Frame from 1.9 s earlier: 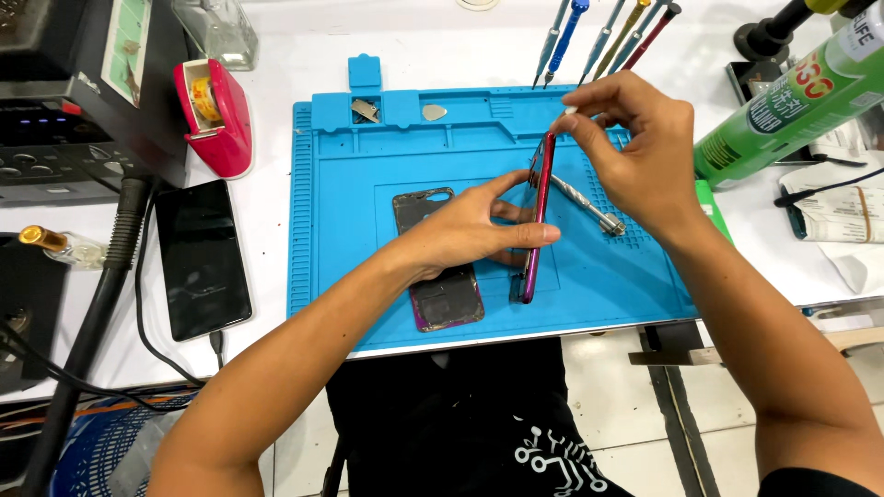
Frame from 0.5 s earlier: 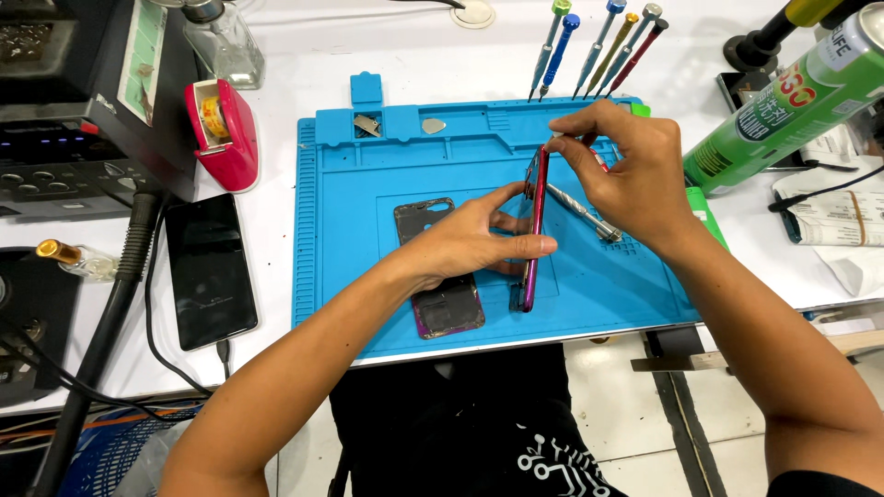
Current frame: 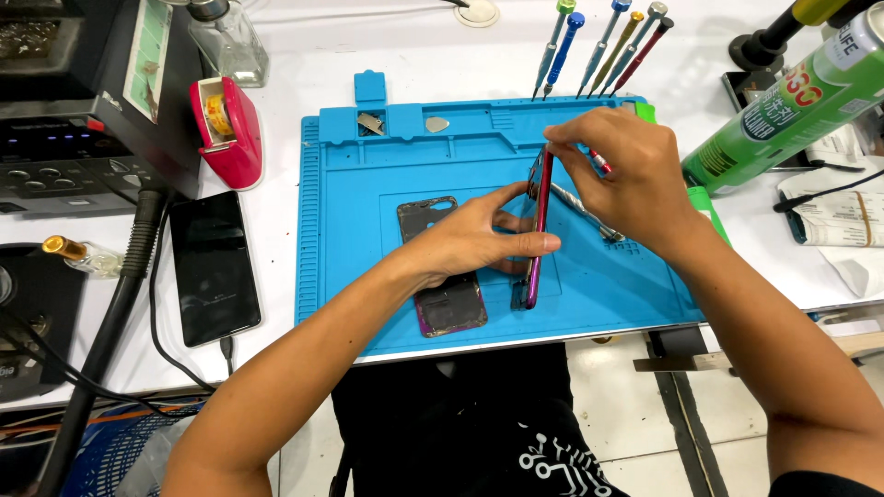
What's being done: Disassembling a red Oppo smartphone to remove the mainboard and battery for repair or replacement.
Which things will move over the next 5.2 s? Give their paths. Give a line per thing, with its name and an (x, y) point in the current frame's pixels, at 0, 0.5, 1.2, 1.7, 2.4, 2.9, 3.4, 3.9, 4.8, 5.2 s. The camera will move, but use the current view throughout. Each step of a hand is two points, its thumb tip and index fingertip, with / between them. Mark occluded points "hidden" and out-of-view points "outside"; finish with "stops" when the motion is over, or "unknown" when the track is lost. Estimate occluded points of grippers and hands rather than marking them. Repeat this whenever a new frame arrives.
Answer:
Oppo smartphone body with screen and battery: (540, 225) (537, 225) (537, 223) (537, 217) (539, 193) (538, 198) (520, 220) (527, 218) (556, 208) (550, 215)
red phone midframe: (536, 225) (533, 225) (533, 223) (535, 217) (535, 193) (537, 198) (520, 220) (525, 218) (554, 208) (549, 215)
left hand: (563, 245)/(531, 186) (559, 246)/(531, 190) (554, 231)/(535, 185) (558, 239)/(536, 176) (540, 196)/(541, 137) (482, 162)/(487, 141) (473, 180)/(467, 167) (471, 176)/(474, 174) (440, 191)/(457, 199) (459, 179)/(474, 176)
right hand: (558, 142)/(550, 135) (556, 144)/(547, 137) (617, 85)/(620, 72) (578, 169)/(574, 142) (557, 209)/(537, 196) (552, 214)/(546, 204) (532, 238)/(527, 233) (541, 226)/(530, 222) (570, 219)/(559, 218) (571, 224)/(557, 222)

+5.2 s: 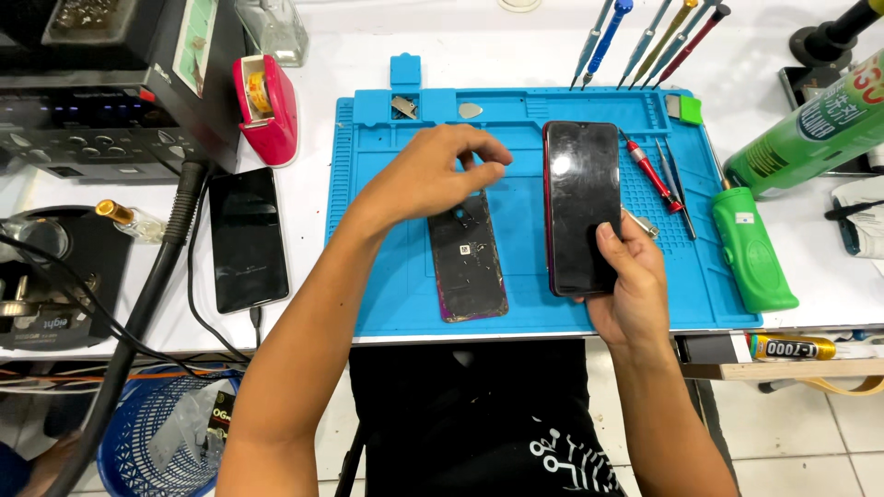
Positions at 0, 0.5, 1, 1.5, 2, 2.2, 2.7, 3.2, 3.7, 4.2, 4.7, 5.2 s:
Oppo smartphone body with screen and battery: (581, 208) (601, 199) (603, 197) (554, 223) (557, 216) (556, 224) (554, 222) (553, 221) (550, 224) (526, 149) (534, 142) (555, 155)
red phone midframe: (580, 208) (598, 198) (601, 197) (554, 223) (559, 215) (557, 222) (556, 221) (555, 220) (552, 223) (528, 147) (535, 140) (555, 154)
left hand: (490, 167)/(505, 165) (557, 257)/(594, 187) (553, 257)/(596, 170) (553, 178)/(559, 142) (556, 174)/(559, 145) (560, 180)/(563, 151) (555, 182)/(561, 154) (557, 183)/(563, 155) (554, 182)/(559, 156) (487, 108)/(483, 96) (474, 108)/(471, 105) (508, 127)/(506, 115)
right hand: (603, 219)/(588, 216) (623, 216)/(598, 205) (614, 216)/(592, 207) (584, 243)/(574, 234) (613, 224)/(608, 189) (605, 225)/(595, 199) (613, 219)/(596, 203) (607, 221)/(597, 213) (602, 217)/(593, 212) (616, 239)/(606, 210) (602, 206)/(584, 178) (638, 197)/(640, 188)

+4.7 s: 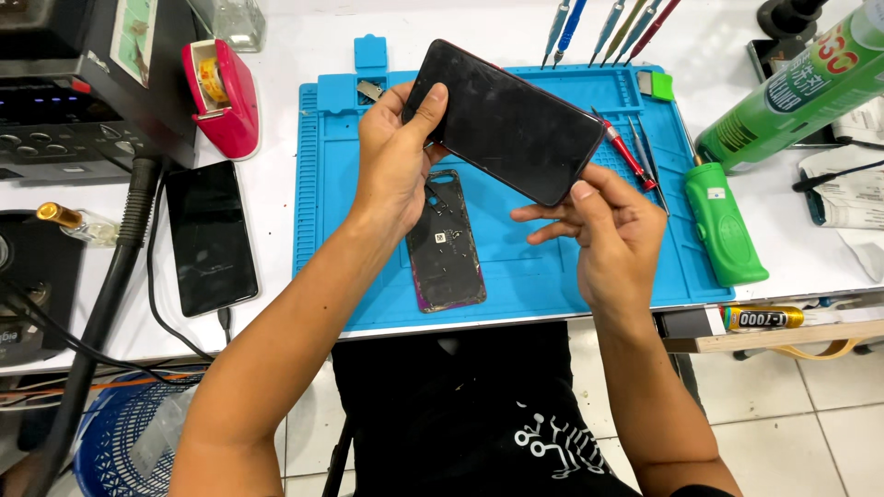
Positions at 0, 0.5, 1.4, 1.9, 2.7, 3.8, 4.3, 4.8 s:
Oppo smartphone body with screen and battery: (504, 123) (526, 136) (520, 134) (554, 135) (552, 185) (548, 179) (550, 191) (548, 214)
red phone midframe: (504, 121) (526, 135) (520, 134) (554, 135) (552, 184) (549, 178) (550, 190) (548, 208)
left hand: (440, 89)/(438, 87) (476, 108)/(474, 96) (481, 118)/(473, 111) (506, 140)/(495, 126) (535, 218)/(546, 197) (533, 211)/(538, 194) (526, 212)/(542, 179) (523, 211)/(533, 183)
right hand: (574, 187)/(556, 159) (610, 177)/(612, 167) (603, 177)/(611, 138) (633, 161)/(655, 117) (596, 192)/(617, 117) (578, 232)/(604, 149) (655, 177)/(646, 136) (638, 204)/(635, 192)

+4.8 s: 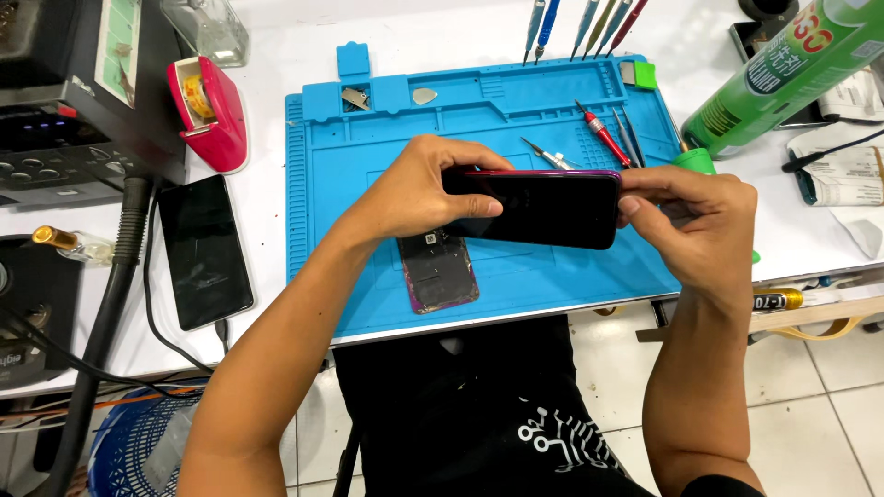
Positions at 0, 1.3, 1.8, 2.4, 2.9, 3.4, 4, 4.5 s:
Oppo smartphone body with screen and battery: (532, 208) (511, 211) (509, 212) (512, 217) (513, 209) (491, 190) (554, 167) (554, 180)
red phone midframe: (532, 203) (516, 199) (512, 202) (511, 212) (513, 206) (489, 191) (547, 166) (543, 179)
left hand: (506, 208)/(515, 179) (514, 208)/(506, 181) (512, 211)/(500, 183) (513, 216)/(491, 187) (507, 205)/(475, 176) (466, 114)/(471, 146) (552, 267)/(555, 156) (546, 282)/(552, 174)
right hand: (621, 194)/(618, 182) (586, 239)/(556, 205) (546, 209)/(535, 205) (511, 183)/(517, 169) (491, 151)/(513, 167) (507, 245)/(493, 157) (557, 201)/(561, 138) (563, 206)/(551, 153)

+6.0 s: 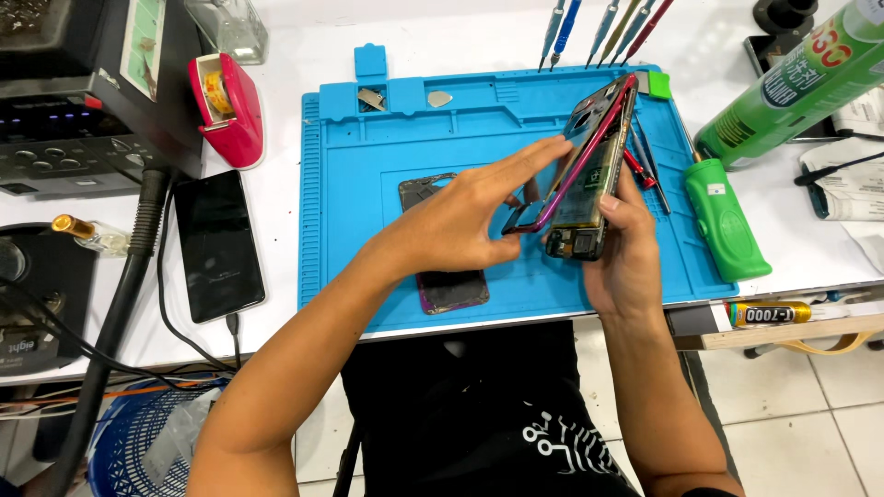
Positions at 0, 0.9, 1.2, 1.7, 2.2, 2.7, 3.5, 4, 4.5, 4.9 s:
Oppo smartphone body with screen and battery: (595, 173) (557, 174) (566, 175) (558, 188) (547, 201) (542, 201) (697, 169) (641, 185) (593, 205) (554, 245)
red phone midframe: (572, 156) (550, 172) (561, 173) (556, 184) (547, 192) (540, 183) (517, 174) (510, 168) (495, 140) (478, 148)
left hand: (521, 240)/(570, 141) (493, 148)/(526, 135) (485, 174)/(520, 154) (490, 194)/(523, 149) (487, 194)/(521, 175) (482, 177)/(502, 168) (448, 147)/(466, 142) (445, 142)/(464, 133) (440, 115)/(444, 97) (429, 108)/(405, 80)
right hand: (603, 195)/(589, 136) (551, 231)/(585, 151) (566, 224)/(584, 155) (575, 219)/(567, 173) (580, 219)/(558, 189) (580, 220)/(556, 194) (644, 246)/(703, 149) (691, 209)/(624, 158) (654, 218)/(570, 186) (594, 262)/(542, 232)

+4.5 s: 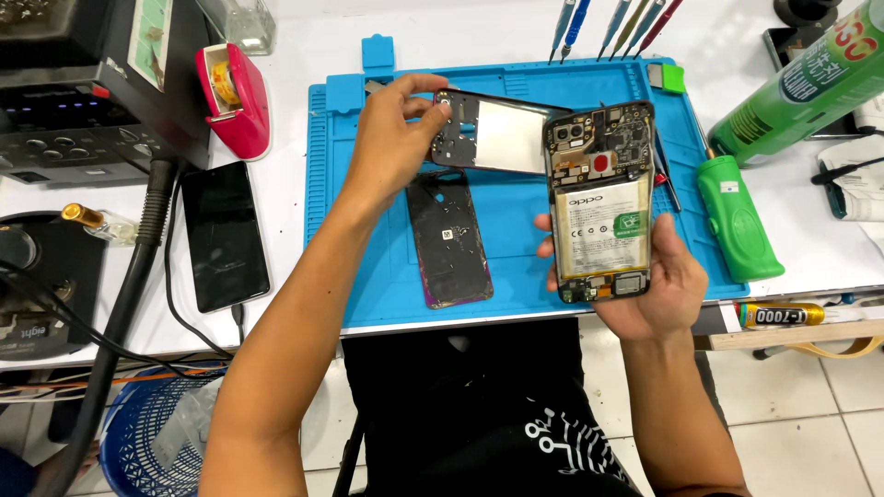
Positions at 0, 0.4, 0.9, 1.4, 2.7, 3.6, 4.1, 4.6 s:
Oppo smartphone body with screen and battery: (601, 202) (560, 242) (537, 241) (532, 253) (528, 265) (504, 202) (510, 199) (516, 203)
red phone midframe: (501, 134) (483, 142) stops
left hand: (447, 108)/(451, 89) (435, 100)/(412, 72) (514, 234)/(559, 157) (522, 263)/(559, 181) (517, 260)/(559, 195) (492, 148)/(539, 138) (498, 148)/(538, 122) (507, 168)/(544, 108)
right hand: (664, 215)/(578, 181) (601, 260)/(548, 228) (570, 253)/(531, 242) (557, 220)/(565, 221) (567, 222)/(571, 226) (521, 254)/(536, 224) (532, 234)/(539, 217) (539, 223)/(543, 213)

